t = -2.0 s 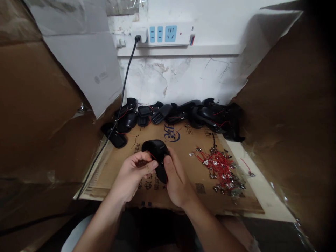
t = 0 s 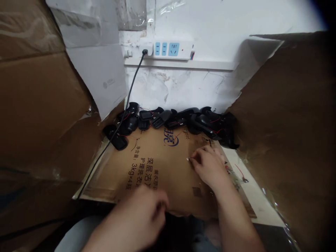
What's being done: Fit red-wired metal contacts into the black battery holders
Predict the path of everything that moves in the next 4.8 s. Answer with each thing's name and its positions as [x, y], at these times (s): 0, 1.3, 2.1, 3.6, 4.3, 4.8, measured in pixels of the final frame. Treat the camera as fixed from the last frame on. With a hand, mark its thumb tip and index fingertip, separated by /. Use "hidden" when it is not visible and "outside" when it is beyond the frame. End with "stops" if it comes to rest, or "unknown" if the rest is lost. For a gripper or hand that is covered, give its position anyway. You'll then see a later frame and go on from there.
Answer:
black battery holder: [116, 139] [116, 139] [168, 157] [163, 170] [166, 170] [167, 169]
red-wired metal contact: [192, 160] [153, 162] [136, 154] [156, 174] [157, 170] [158, 167]
left hand: [158, 204]/[166, 205] [156, 165]/[155, 161] [141, 155]/[135, 155] [156, 175]/[164, 171] [161, 172]/[165, 172] [167, 168]/[161, 170]
right hand: [194, 157]/[193, 159] [156, 162]/[154, 159] [170, 155]/[167, 141] [172, 159]/[160, 152] [174, 161]/[165, 152] [173, 163]/[165, 150]

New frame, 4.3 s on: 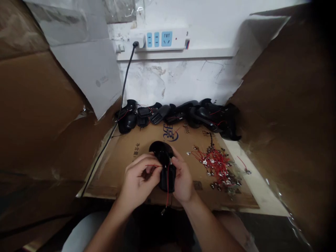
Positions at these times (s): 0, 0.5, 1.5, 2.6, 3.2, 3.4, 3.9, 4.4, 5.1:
black battery holder: [165, 165] [166, 165] [150, 234] hidden hidden hidden hidden hidden hidden
black battery holder: [161, 115] [161, 115] [161, 115] [166, 147] [165, 149] [165, 149] [163, 144] [175, 140] [174, 144]
black battery holder: [150, 110] [150, 110] [150, 110] [150, 110] [150, 110] [148, 132] [138, 137] [135, 143] [135, 143]
red-wired metal contact: hidden hidden hidden [183, 141] [139, 153] [137, 152] [133, 150] [130, 148] [150, 158]
left hand: [159, 168]/[163, 168] [165, 164]/[159, 166] [142, 131]/[141, 130] [167, 162]/[160, 158] [145, 151]/[143, 158] [145, 148]/[143, 152] [134, 142]/[137, 144] [134, 148]/[129, 149] [149, 158]/[155, 155]
right hand: [172, 157]/[162, 148] [171, 158]/[162, 146] outside/[142, 233] [189, 143]/[185, 145] [176, 153]/[174, 154] [178, 152]/[178, 144] [158, 154]/[166, 136] [162, 155]/[169, 146] [170, 150]/[171, 148]

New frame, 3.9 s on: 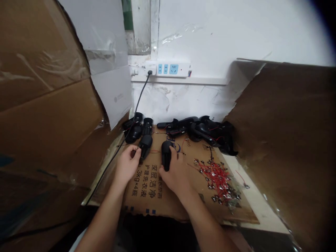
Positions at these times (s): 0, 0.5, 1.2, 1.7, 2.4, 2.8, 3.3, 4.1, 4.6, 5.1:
black battery holder: [167, 155] [180, 151] [180, 154] [176, 162] [167, 166] [168, 166] [169, 166] [167, 167] [165, 170] [169, 180]
red-wired metal contact: [143, 158] [140, 156] [158, 166] [145, 155] [160, 169] [161, 169] [165, 169] [161, 169] [158, 169] hidden
left hand: [141, 150]/[143, 153] [144, 156]/[138, 157] [158, 167]/[163, 163] [147, 155]/[148, 153] [159, 170]/[165, 166] [157, 171]/[166, 166] [160, 171]/[168, 166] [162, 169]/[165, 169] [165, 171]/[155, 170] [140, 156]/[135, 148]
right hand: [163, 164]/[170, 146] [169, 165]/[174, 156] [176, 160]/[176, 159] [183, 156]/[169, 163] [178, 160]/[162, 176] [178, 161]/[163, 174] [179, 160]/[165, 172] [175, 161]/[161, 172] [171, 164]/[161, 178] [173, 177]/[162, 160]

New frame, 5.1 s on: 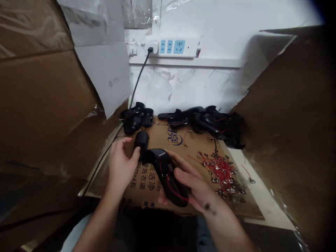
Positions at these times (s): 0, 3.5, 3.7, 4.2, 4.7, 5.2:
black battery holder: [141, 145] [155, 151] [159, 156] [159, 154] [159, 155] [166, 149]
red-wired metal contact: hidden [195, 158] [193, 158] [190, 157] [153, 154] [145, 150]
left hand: [137, 148]/[132, 140] [157, 162]/[147, 149] [162, 166]/[151, 143] [154, 154]/[144, 138] [158, 156]/[161, 157] [150, 150]/[151, 149]
right hand: [173, 172]/[161, 154] [222, 226]/[217, 214] [192, 155]/[194, 147] [197, 158]/[195, 161] [158, 150]/[158, 151] [165, 157]/[167, 142]

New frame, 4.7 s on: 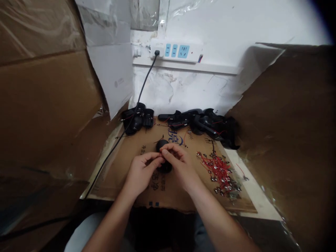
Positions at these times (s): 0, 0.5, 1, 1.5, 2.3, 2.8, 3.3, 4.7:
black battery holder: [164, 155] [169, 150] [170, 159] [170, 160] [172, 158] [170, 161] [179, 163] hidden
red-wired metal contact: [160, 155] [152, 151] [163, 159] [166, 159] [168, 160] [165, 160] hidden hidden
left hand: [163, 157]/[165, 158] [156, 151]/[155, 150] [162, 161]/[169, 159] [165, 163]/[173, 160] [169, 161]/[173, 159] [170, 161]/[159, 157] [159, 157]/[152, 150] [158, 149]/[157, 140]
right hand: [164, 151]/[163, 152] [168, 157]/[169, 143] [177, 158]/[173, 152] [178, 160]/[171, 149] [178, 160]/[172, 147] [175, 162]/[169, 149] [194, 157]/[178, 146] [168, 155]/[169, 153]

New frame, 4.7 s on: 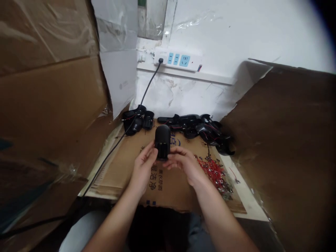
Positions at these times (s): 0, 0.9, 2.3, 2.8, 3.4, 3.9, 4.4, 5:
black battery holder: [162, 143] [160, 160] [173, 160] [172, 161] [173, 163] [173, 162] [174, 163] [172, 165]
red-wired metal contact: hidden [195, 151] [154, 153] [164, 161] [163, 164] [165, 166] [163, 161] [163, 162]
left hand: [158, 149]/[156, 141] [159, 156]/[153, 165] [161, 156]/[162, 156] [165, 163]/[171, 159] [164, 166]/[172, 162] [166, 166]/[174, 163] [170, 165]/[171, 164] [171, 167]/[162, 162]
right hand: [167, 156]/[168, 154] [195, 150]/[192, 149] [180, 155]/[169, 153] [179, 157]/[170, 145] [180, 157]/[170, 146] [182, 157]/[173, 145] [178, 152]/[170, 144] [177, 156]/[168, 146]

